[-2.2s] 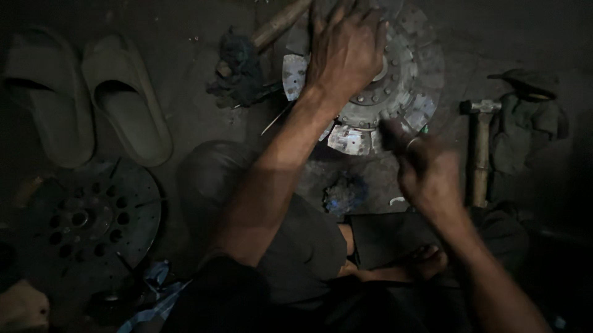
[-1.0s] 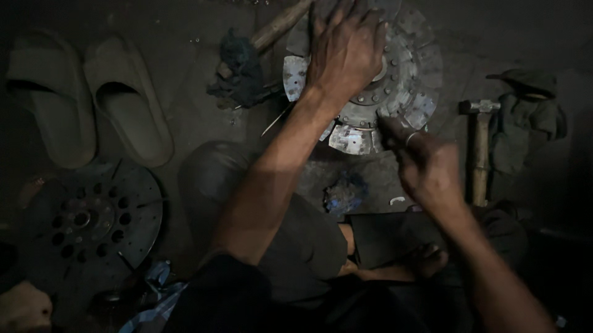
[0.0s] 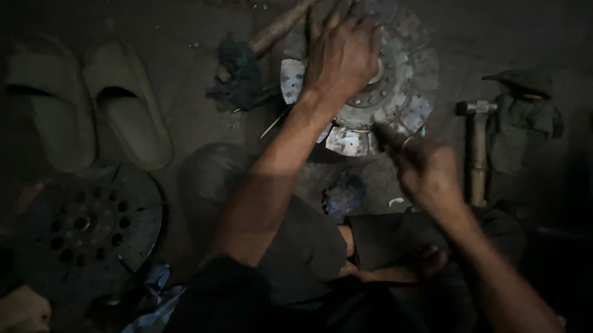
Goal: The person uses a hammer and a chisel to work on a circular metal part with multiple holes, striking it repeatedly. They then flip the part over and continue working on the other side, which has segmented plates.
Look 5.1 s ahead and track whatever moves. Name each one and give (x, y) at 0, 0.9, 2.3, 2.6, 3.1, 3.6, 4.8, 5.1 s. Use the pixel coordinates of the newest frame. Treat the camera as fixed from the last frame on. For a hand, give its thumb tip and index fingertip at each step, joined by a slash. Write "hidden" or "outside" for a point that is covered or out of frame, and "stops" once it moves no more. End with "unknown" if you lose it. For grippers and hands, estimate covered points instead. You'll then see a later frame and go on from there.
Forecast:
small green-handled scraping tool: (385, 142) (395, 133) (393, 132) (386, 133) (382, 135) (386, 130) (392, 123) (392, 124)
right hand: (397, 147)/(388, 129) (401, 146)/(392, 120) (403, 143)/(395, 129) (396, 140)/(400, 124) (402, 143)/(391, 120) (393, 138)/(391, 129) (404, 134)/(398, 127) (399, 135)/(390, 115)

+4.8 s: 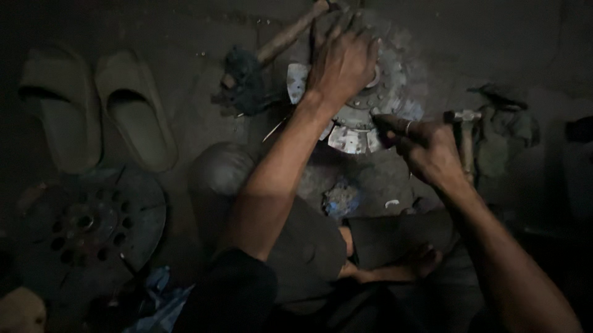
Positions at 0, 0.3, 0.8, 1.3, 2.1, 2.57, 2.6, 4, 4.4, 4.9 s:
segmented metal clutch disc: (361, 78) (363, 79) (364, 78) (364, 78) (359, 85) (366, 86) (365, 87) (353, 103) stops
small green-handled scraping tool: (387, 134) (387, 135) (390, 134) (391, 135) (449, 139) (453, 161) (451, 160) (389, 167) (377, 159) (377, 156)
left hand: (374, 44)/(369, 32) (376, 45)/(372, 32) (376, 45)/(373, 35) (377, 45)/(374, 34) (373, 56)/(373, 37) (378, 65)/(375, 41) (380, 62)/(376, 38) (304, 71)/(286, 69) (306, 77)/(290, 65) (306, 77)/(290, 64)
right hand: (398, 144)/(392, 138) (393, 144)/(385, 126) (398, 147)/(391, 129) (395, 143)/(386, 124) (455, 136)/(452, 133) (447, 139)/(440, 135) (447, 139)/(440, 135) (396, 179)/(392, 181) (389, 173)/(378, 141) (384, 169)/(379, 159)

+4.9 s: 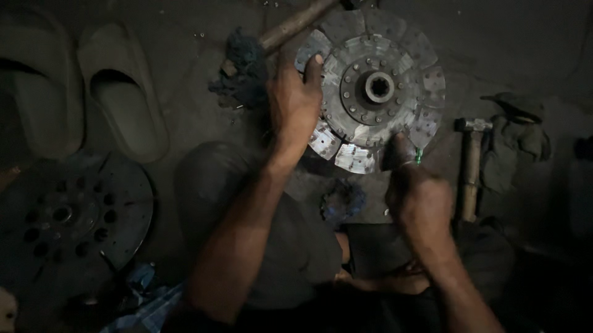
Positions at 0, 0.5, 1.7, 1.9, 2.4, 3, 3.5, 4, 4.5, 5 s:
small green-handled scraping tool: (390, 160) (390, 158) (389, 157) (402, 147) (386, 152) (366, 150) (377, 150) (375, 156) (389, 151) (381, 152)
left hand: (319, 56)/(300, 39) (321, 59)/(302, 40) (323, 70)/(309, 71) (324, 70)/(308, 71) (323, 75)/(311, 78) (322, 101)/(316, 109) (329, 120)/(334, 119) stops
right hand: (396, 177)/(392, 164) (402, 172)/(401, 145) (395, 169)/(394, 135) (396, 161)/(401, 144) (391, 153)/(392, 129) (383, 160)/(383, 149) (385, 163)/(386, 141) (378, 164)/(380, 140) (380, 162)/(399, 127) (386, 155)/(392, 145)

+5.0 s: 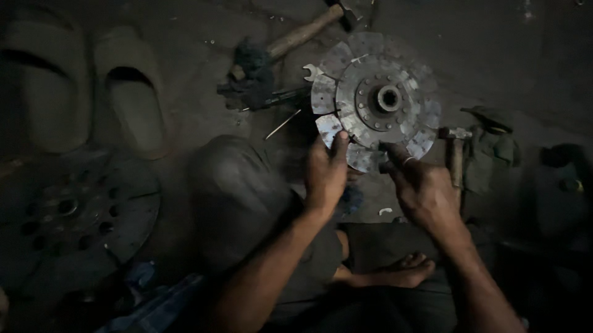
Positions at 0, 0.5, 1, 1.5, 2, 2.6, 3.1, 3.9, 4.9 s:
segmented metal clutch disc: (380, 100) (384, 99) (382, 95) (387, 97) (386, 102) (575, 39) (417, 85) (396, 70) (401, 72)
small green-handled scraping tool: (386, 161) (390, 159) (401, 148) (402, 148) (409, 152) (480, 242) (463, 247) (408, 139) (409, 138)
left hand: (345, 132)/(344, 128) (346, 134)/(345, 132) (344, 134)/(343, 131) (347, 134)/(345, 130) (349, 131)/(346, 127) outside (388, 138)/(395, 136) (366, 17)/outside (386, 49)/(380, 7)
right hand: (392, 165)/(396, 155) (399, 162)/(404, 158) (410, 156)/(410, 146) (410, 146)/(411, 125) (413, 155)/(417, 154) (482, 238)/(472, 210) (466, 240)/(456, 217) (412, 151)/(407, 159) (416, 144)/(417, 134)

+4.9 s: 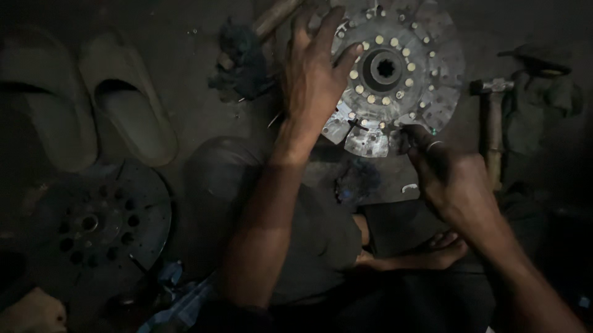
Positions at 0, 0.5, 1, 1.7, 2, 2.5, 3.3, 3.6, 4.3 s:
small green-handled scraping tool: (408, 143) (408, 144) (413, 153) (412, 156) (410, 157) (399, 156) (395, 148) (396, 147) (396, 153)
left hand: (361, 49)/(340, 7) (345, 42)/(313, 6) (348, 43)/(314, 7) (344, 45)/(310, 9) (341, 39)/(305, 5) (337, 46)/(296, 23) stops
right hand: (415, 151)/(418, 135) (420, 152)/(419, 133) (422, 157)/(421, 137) (417, 170)/(416, 146) (413, 170)/(415, 153) (400, 174)/(399, 151) (405, 163)/(405, 149) (413, 163)/(408, 153) (413, 160)/(399, 138)

